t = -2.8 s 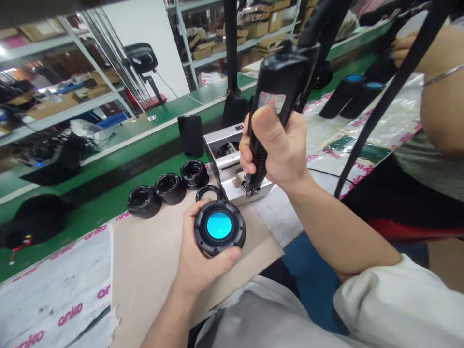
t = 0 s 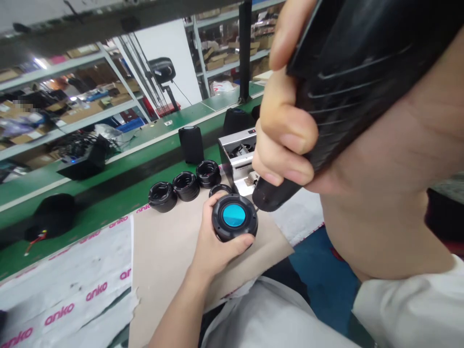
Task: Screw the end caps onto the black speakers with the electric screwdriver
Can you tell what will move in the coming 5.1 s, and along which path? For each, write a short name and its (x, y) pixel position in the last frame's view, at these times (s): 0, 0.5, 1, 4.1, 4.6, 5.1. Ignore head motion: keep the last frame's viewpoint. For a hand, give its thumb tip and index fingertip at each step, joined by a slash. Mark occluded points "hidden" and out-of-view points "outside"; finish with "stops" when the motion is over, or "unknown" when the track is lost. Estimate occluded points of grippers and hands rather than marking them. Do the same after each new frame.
black electric screwdriver: hidden (282, 106) (331, 88) hidden hidden hidden
black cylindrical speaker: (234, 219) (234, 220) (235, 220) (104, 184) outside outside
black cylindrical speaker: (191, 145) (191, 145) (191, 145) (191, 145) (157, 131) (172, 239)
left hand: (255, 233)/(224, 195) (252, 233)/(224, 195) (253, 235)/(222, 197) (118, 168)/(110, 167) (159, 136)/(142, 133) (193, 242)/(148, 225)

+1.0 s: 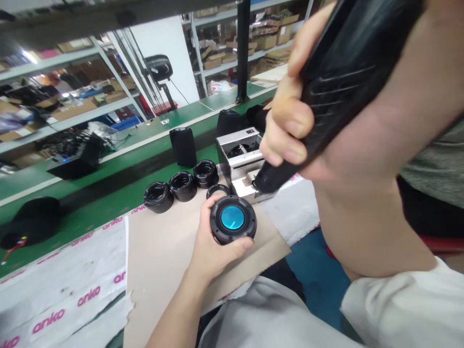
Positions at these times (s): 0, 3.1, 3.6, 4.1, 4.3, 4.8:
black electric screwdriver: (337, 87) hidden hidden hidden (214, 178) (218, 198)
black cylindrical speaker: (233, 221) (98, 185) outside stops
black cylindrical speaker: (183, 147) (183, 147) (153, 130) (168, 242) (180, 246) (181, 249)
black ring end cap: (218, 190) (218, 190) (218, 190) (218, 190) (218, 190) (214, 202)
left hand: (252, 237)/(220, 198) (112, 167)/(104, 166) (155, 135)/(138, 132) (190, 244)/(144, 226) (203, 257)/(158, 229) (194, 274)/(161, 227)

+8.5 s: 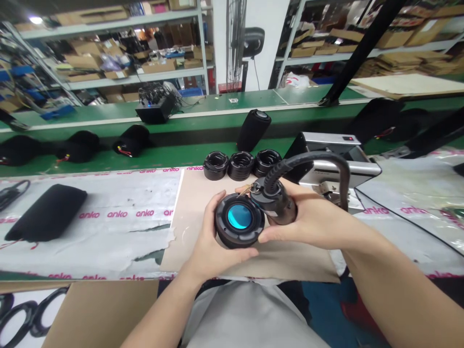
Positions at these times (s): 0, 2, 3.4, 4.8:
black cylindrical speaker: (239, 222) (238, 227) (291, 221) (290, 219)
black ring end cap: (240, 217) (231, 223) (292, 217) (290, 216)
left hand: (259, 252)/(222, 192) (254, 247)/(222, 198) (310, 249)/(285, 190) (312, 248)/(281, 190)

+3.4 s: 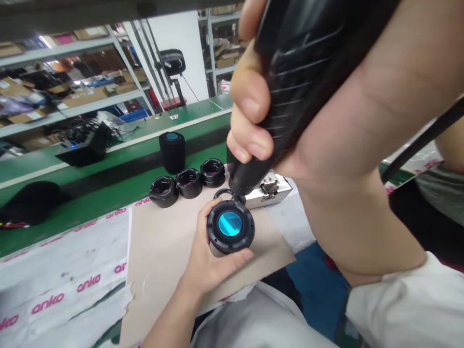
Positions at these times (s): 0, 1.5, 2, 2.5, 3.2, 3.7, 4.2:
black electric screwdriver: (297, 82) (309, 82) (298, 138) (312, 126) hidden hidden (378, 93)

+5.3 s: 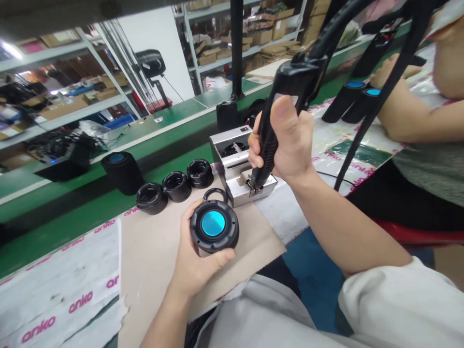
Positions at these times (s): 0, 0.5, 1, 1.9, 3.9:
black electric screwdriver: (279, 121) hidden hidden (289, 111) hidden
black cylindrical speaker: (214, 229) (220, 222) (219, 223) (212, 235) (237, 218)
left hand: (235, 247)/(201, 203) (236, 245)/(203, 201) (237, 245)/(204, 202) (236, 245)/(201, 203) (248, 271)/(214, 198)

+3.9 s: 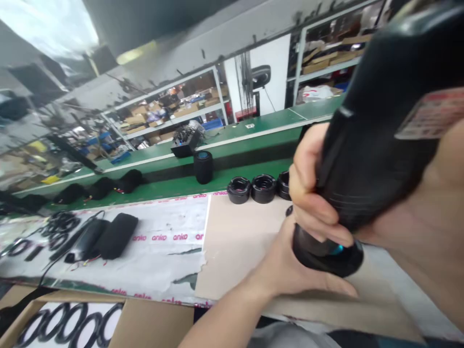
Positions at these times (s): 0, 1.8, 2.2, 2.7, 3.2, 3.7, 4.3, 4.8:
black electric screwdriver: hidden hidden (302, 209) (301, 215) (257, 234) (288, 214) (300, 218) (299, 213)
black cylindrical speaker: (330, 251) (159, 183) stops
black cylindrical speaker: (203, 166) (247, 232) (260, 239) (262, 239) (257, 256) (266, 241) stops
black ring end cap: (289, 212) (289, 212) (289, 212) (294, 220) (282, 227) (266, 236) stops
left hand: (383, 317)/(324, 215) (270, 246)/(239, 205) (283, 262)/(247, 211) (281, 265)/(250, 211) (285, 267)/(257, 214) (281, 283)/(246, 213) (284, 292)/(256, 214) (279, 289)/(254, 213)

